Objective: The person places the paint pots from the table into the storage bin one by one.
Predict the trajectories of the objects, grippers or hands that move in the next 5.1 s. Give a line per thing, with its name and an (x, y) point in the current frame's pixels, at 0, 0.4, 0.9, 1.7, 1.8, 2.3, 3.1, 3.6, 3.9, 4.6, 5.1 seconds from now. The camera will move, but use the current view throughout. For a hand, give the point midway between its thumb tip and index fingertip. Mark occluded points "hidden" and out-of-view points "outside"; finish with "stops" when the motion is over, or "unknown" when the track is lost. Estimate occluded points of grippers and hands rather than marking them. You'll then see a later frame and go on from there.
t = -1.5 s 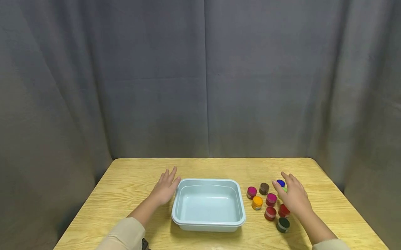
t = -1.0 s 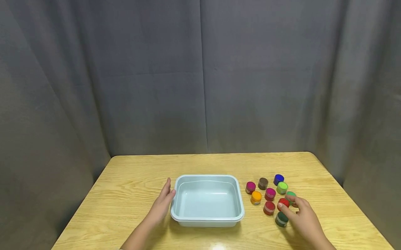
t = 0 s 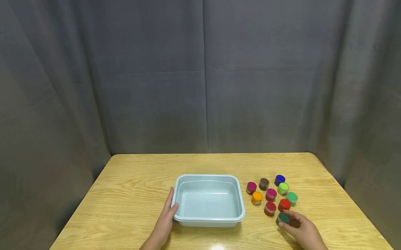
dark green paint pot: (283, 220) (284, 215) (262, 193) (214, 182) (210, 183) (194, 188) (189, 194) stops
right hand: (275, 210) (275, 206) (257, 186) (212, 177) (207, 179) (192, 185) (188, 191) (198, 185) (206, 182) (250, 176) (272, 183)

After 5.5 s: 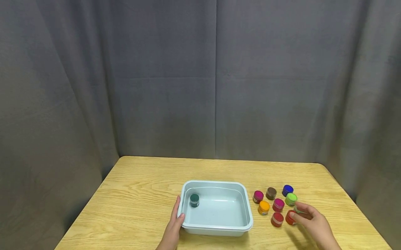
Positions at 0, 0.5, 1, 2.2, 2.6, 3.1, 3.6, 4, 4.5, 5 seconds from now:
bright red paint pot: (291, 217) (291, 217) (292, 217) (274, 194) (254, 190) (229, 188) (211, 192) (205, 197) (204, 200) (203, 200)
right hand: (287, 201) (287, 206) (285, 207) (268, 188) (250, 183) (226, 183) (210, 188) (204, 193) (204, 196) (207, 193)

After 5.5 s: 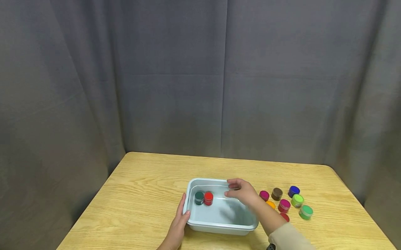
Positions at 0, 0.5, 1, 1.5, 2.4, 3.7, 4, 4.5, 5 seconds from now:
dark red paint pot: (285, 217) (285, 217) (285, 217) (285, 217) (284, 220) (270, 201) (259, 195) (238, 190) (227, 192)
right hand: (225, 185) (238, 184) (260, 187) (276, 198) (276, 210) (265, 194) (254, 189) (234, 185) (224, 187)

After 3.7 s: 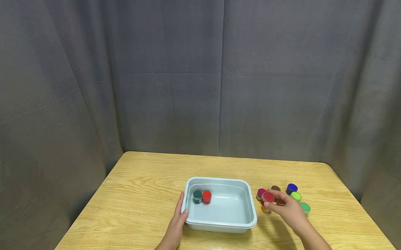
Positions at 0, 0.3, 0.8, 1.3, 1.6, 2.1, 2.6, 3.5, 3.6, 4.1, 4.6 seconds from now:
dark red paint pot: (268, 199) (257, 193) (236, 189) (225, 190) (221, 191) (218, 193) (217, 197) stops
right hand: (262, 192) (252, 187) (232, 184) (222, 186) (219, 187) (217, 190) (216, 193) (220, 189) (221, 188) (228, 185) (243, 183)

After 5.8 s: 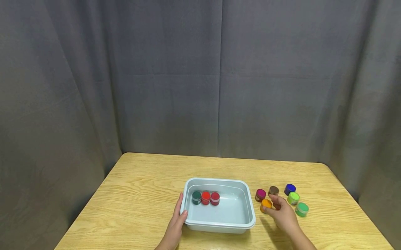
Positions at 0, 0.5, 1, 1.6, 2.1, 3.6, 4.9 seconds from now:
orange paint pot: (266, 205) (267, 204) (266, 204) (262, 192) (252, 184) (225, 192) (224, 198)
right hand: (262, 196) (262, 198) (262, 197) (258, 186) (249, 179) (222, 187) (223, 190)

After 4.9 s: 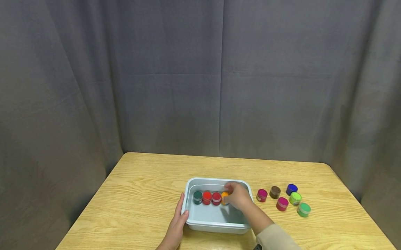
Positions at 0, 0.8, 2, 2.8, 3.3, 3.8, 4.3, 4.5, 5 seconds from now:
mint green paint pot: (304, 210) (304, 210) (304, 210) (304, 209) (305, 210) (293, 193) (267, 189) (254, 189) (224, 194)
right hand: (224, 190) (240, 181) (293, 191) (299, 199) (299, 200) (288, 186) (261, 183) (250, 184) (222, 189)

